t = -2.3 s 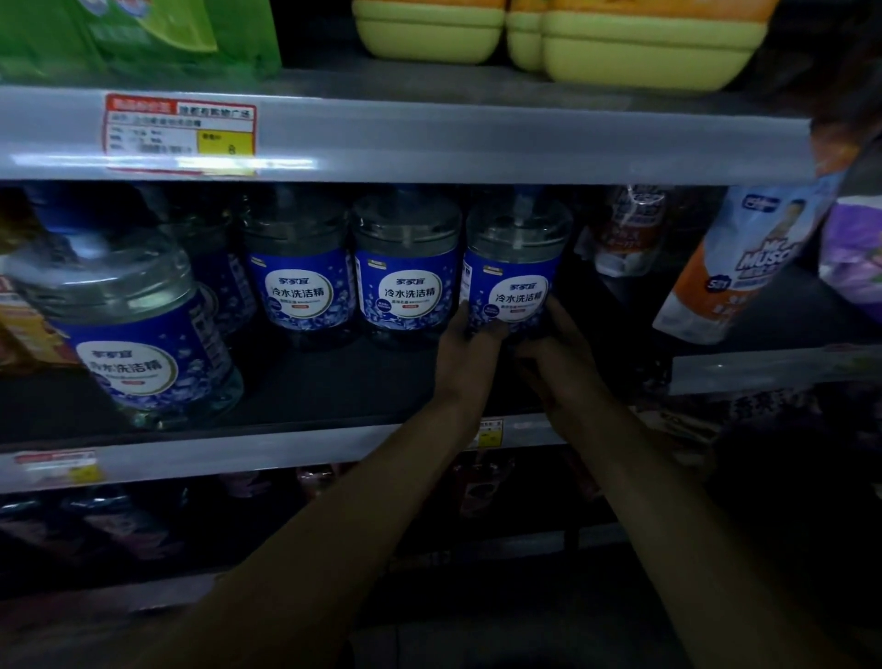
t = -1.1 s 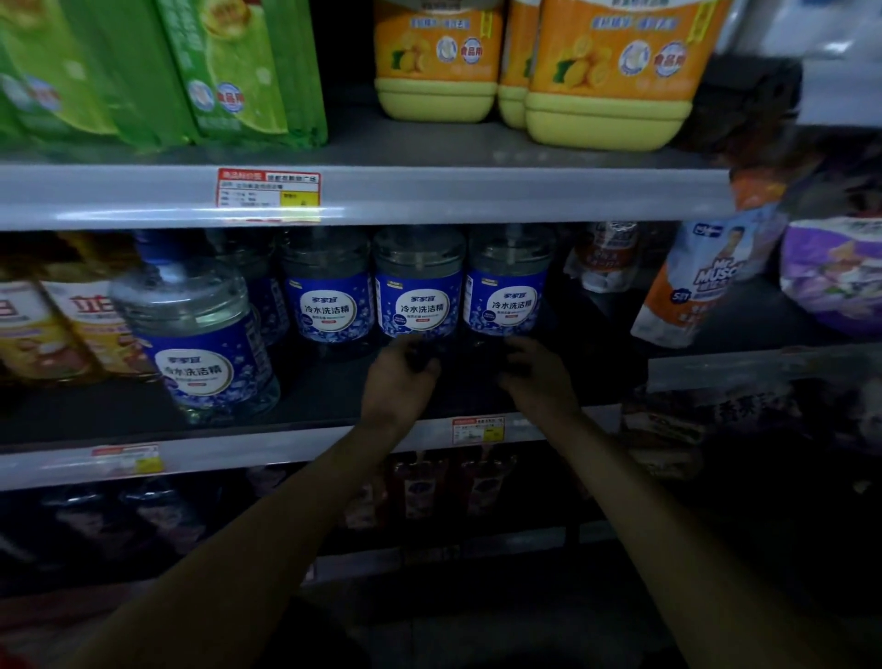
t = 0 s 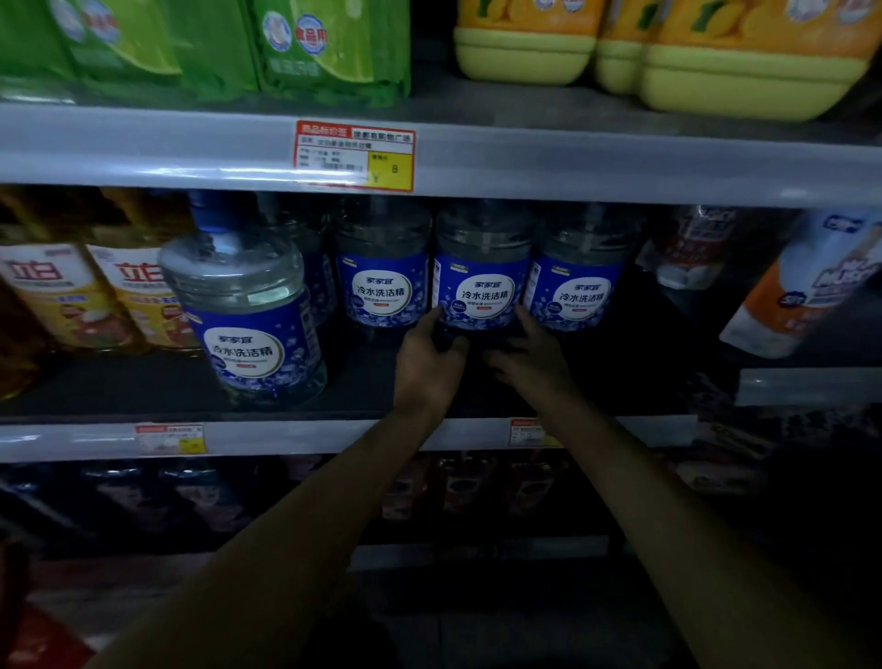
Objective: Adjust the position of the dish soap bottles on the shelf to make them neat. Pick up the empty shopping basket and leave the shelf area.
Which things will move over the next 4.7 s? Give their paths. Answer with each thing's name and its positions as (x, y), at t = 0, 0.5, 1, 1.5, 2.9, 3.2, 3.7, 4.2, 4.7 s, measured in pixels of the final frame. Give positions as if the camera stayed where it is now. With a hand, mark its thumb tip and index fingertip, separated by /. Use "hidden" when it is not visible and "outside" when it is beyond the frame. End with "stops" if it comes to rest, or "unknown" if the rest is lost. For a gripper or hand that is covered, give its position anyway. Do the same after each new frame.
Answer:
red plastic shopping basket: (30, 628) (30, 628) (30, 628) (30, 628) (30, 628) (30, 628) (30, 628) outside outside
left hand: (461, 338)/(448, 307) (399, 385)/(378, 311) (402, 392)/(379, 312) (320, 401)/(323, 348) (161, 503)/(134, 401) outside outside outside unknown
right hand: (483, 357)/(509, 300) (426, 376)/(422, 315) (429, 382)/(412, 306) (362, 380)/(370, 314) (182, 437)/(244, 355) outside/(82, 425) outside outside outside

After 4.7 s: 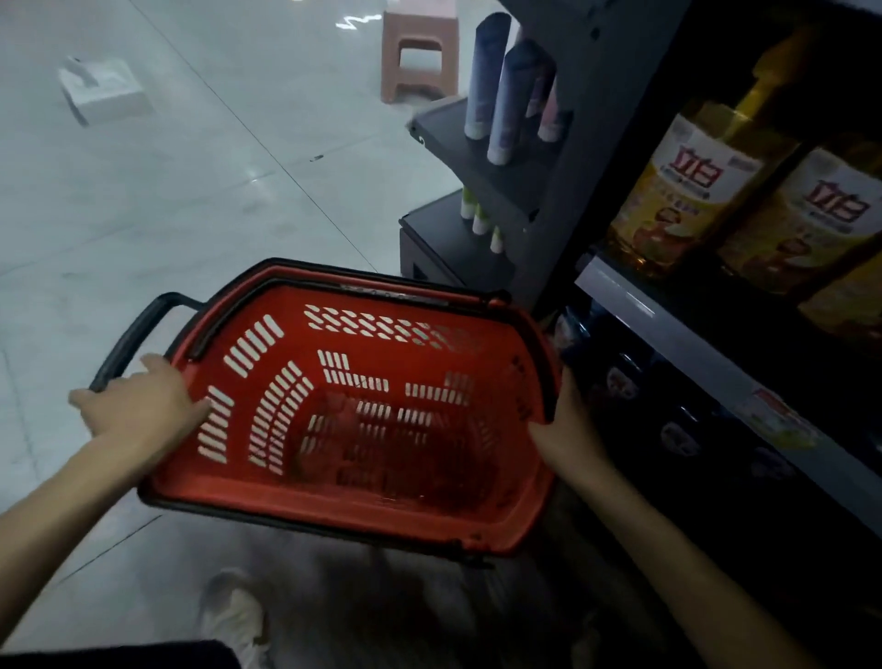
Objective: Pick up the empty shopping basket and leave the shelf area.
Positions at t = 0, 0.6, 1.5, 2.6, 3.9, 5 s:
red plastic shopping basket: (358, 411) (349, 366) hidden outside outside outside
left hand: (222, 397)/(144, 379) (210, 396)/(170, 407) unknown
right hand: (511, 414)/(553, 354) (536, 435)/(543, 403) unknown

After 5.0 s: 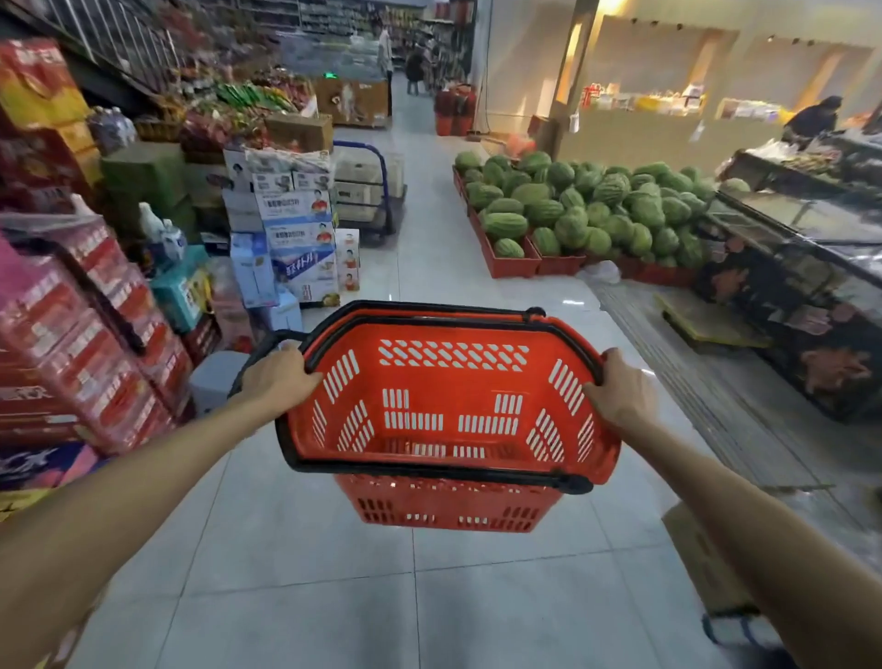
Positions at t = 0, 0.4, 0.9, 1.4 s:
red plastic shopping basket: (448, 414) (455, 323) (455, 295) (447, 328)
left hand: (331, 370)/(298, 361) (376, 308)/(364, 304) (395, 292)/(376, 289) (401, 323)/(390, 323)
right hand: (582, 374)/(601, 365) (542, 302)/(552, 296) (523, 285)/(527, 286) (498, 327)/(505, 327)

